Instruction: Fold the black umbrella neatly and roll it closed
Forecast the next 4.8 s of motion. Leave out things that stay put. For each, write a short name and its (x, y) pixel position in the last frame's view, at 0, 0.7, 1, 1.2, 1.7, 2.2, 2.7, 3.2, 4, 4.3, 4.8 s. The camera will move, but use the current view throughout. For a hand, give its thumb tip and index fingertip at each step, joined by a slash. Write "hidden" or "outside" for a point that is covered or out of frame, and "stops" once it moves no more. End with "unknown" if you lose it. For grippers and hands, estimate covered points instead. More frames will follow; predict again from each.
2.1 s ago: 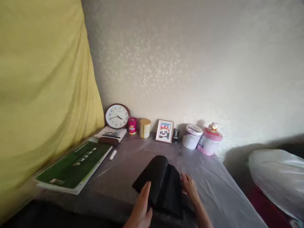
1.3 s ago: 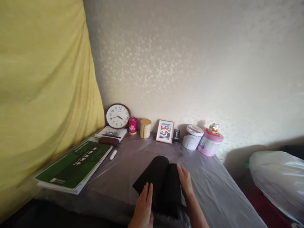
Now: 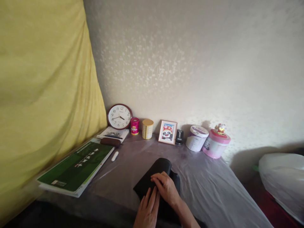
left hand: (148, 210)/(160, 193) (146, 208)/(156, 190) (147, 222)/(154, 188) (147, 218)/(152, 186) (145, 214)/(148, 183) (145, 217)/(150, 186) (144, 218)/(151, 187) (145, 222)/(151, 188) (146, 223)/(151, 189) (146, 220)/(150, 189) (145, 209)/(158, 190)
right hand: (155, 178)/(150, 178) (162, 160)/(158, 160) (179, 166)/(176, 167) (184, 176)/(180, 178) (178, 175)/(179, 179) (180, 177)/(181, 184) (178, 171)/(175, 177) (172, 169)/(174, 167) (167, 161)/(165, 164) (161, 161)/(160, 162) (154, 167)/(151, 172)

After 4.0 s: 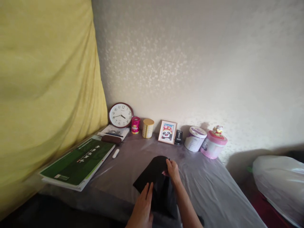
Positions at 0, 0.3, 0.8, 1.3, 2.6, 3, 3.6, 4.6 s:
black folding umbrella: (157, 184) (156, 184) (156, 183) (154, 181) (165, 177) (162, 181) (160, 182) (160, 184)
left hand: (146, 217)/(151, 185) (146, 214)/(150, 186) (145, 204)/(158, 186) (141, 200)/(153, 184) (141, 193)/(144, 172) (142, 200)/(149, 182) (144, 207)/(145, 179) (145, 213)/(149, 182)
right hand: (167, 159)/(165, 162) (161, 159)/(160, 160) (154, 165)/(152, 169) (156, 165)/(151, 165) unknown

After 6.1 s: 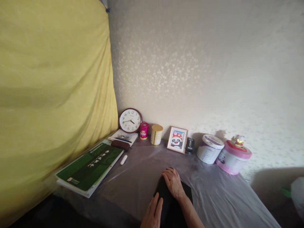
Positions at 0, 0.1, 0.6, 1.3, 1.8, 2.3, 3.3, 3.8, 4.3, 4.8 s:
black folding umbrella: (171, 198) (171, 199) (174, 204) (173, 203) (168, 202) stops
left hand: (151, 214)/(163, 198) (151, 216)/(162, 198) outside/(162, 200) outside/(158, 199) outside/(156, 200) outside/(162, 203) outside/(158, 198) outside/(158, 198) outside/(157, 196) outside/(156, 195)
right hand: (165, 174)/(160, 176) (166, 171)/(162, 171) (194, 195)/(190, 192) (177, 182)/(175, 181) (163, 178)/(162, 178) (161, 181)/(159, 186) (164, 174)/(159, 177) (190, 183)/(186, 182) (188, 199)/(187, 198) (176, 186)/(174, 186)

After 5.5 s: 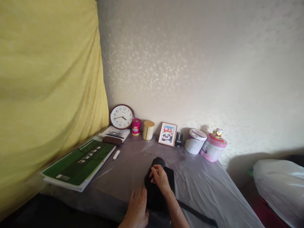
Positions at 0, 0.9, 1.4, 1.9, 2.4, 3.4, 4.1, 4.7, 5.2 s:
left hand: (142, 213)/(146, 184) (146, 209)/(148, 183) (142, 208)/(146, 183) (142, 207)/(146, 184) (145, 207)/(147, 183) (142, 208)/(144, 183) (142, 209)/(144, 185) (141, 210)/(142, 187) (143, 207)/(144, 185)
right hand: (153, 168)/(152, 168) (152, 170)/(149, 174) (148, 175)/(145, 179) (160, 160)/(158, 159) (174, 180)/(172, 180) (152, 173)/(154, 167) (148, 175)/(144, 175) (153, 163)/(149, 165) (173, 169)/(170, 168)

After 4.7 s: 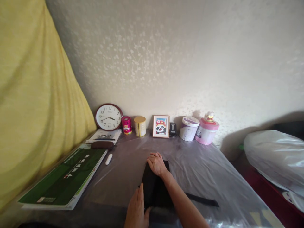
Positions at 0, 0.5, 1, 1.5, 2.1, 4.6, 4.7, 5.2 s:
black folding umbrella: (154, 181) (156, 180) (155, 180) (154, 180) (155, 179) (162, 186) (163, 185) (163, 187)
right hand: (149, 159)/(145, 162) (170, 161)/(168, 160) (160, 168)/(162, 161) (154, 168)/(156, 160) (158, 164)/(160, 160) (166, 173)/(168, 164) (166, 173)/(168, 164) (164, 175)/(166, 165)

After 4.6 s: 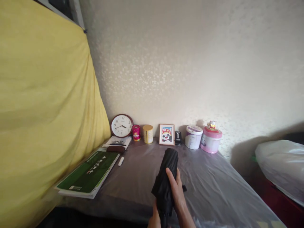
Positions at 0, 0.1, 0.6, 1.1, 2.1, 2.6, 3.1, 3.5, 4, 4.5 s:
black folding umbrella: (166, 182) (167, 182) (167, 184) (165, 185) (171, 187) (175, 177) (179, 169) (195, 184) (219, 202) (221, 203)

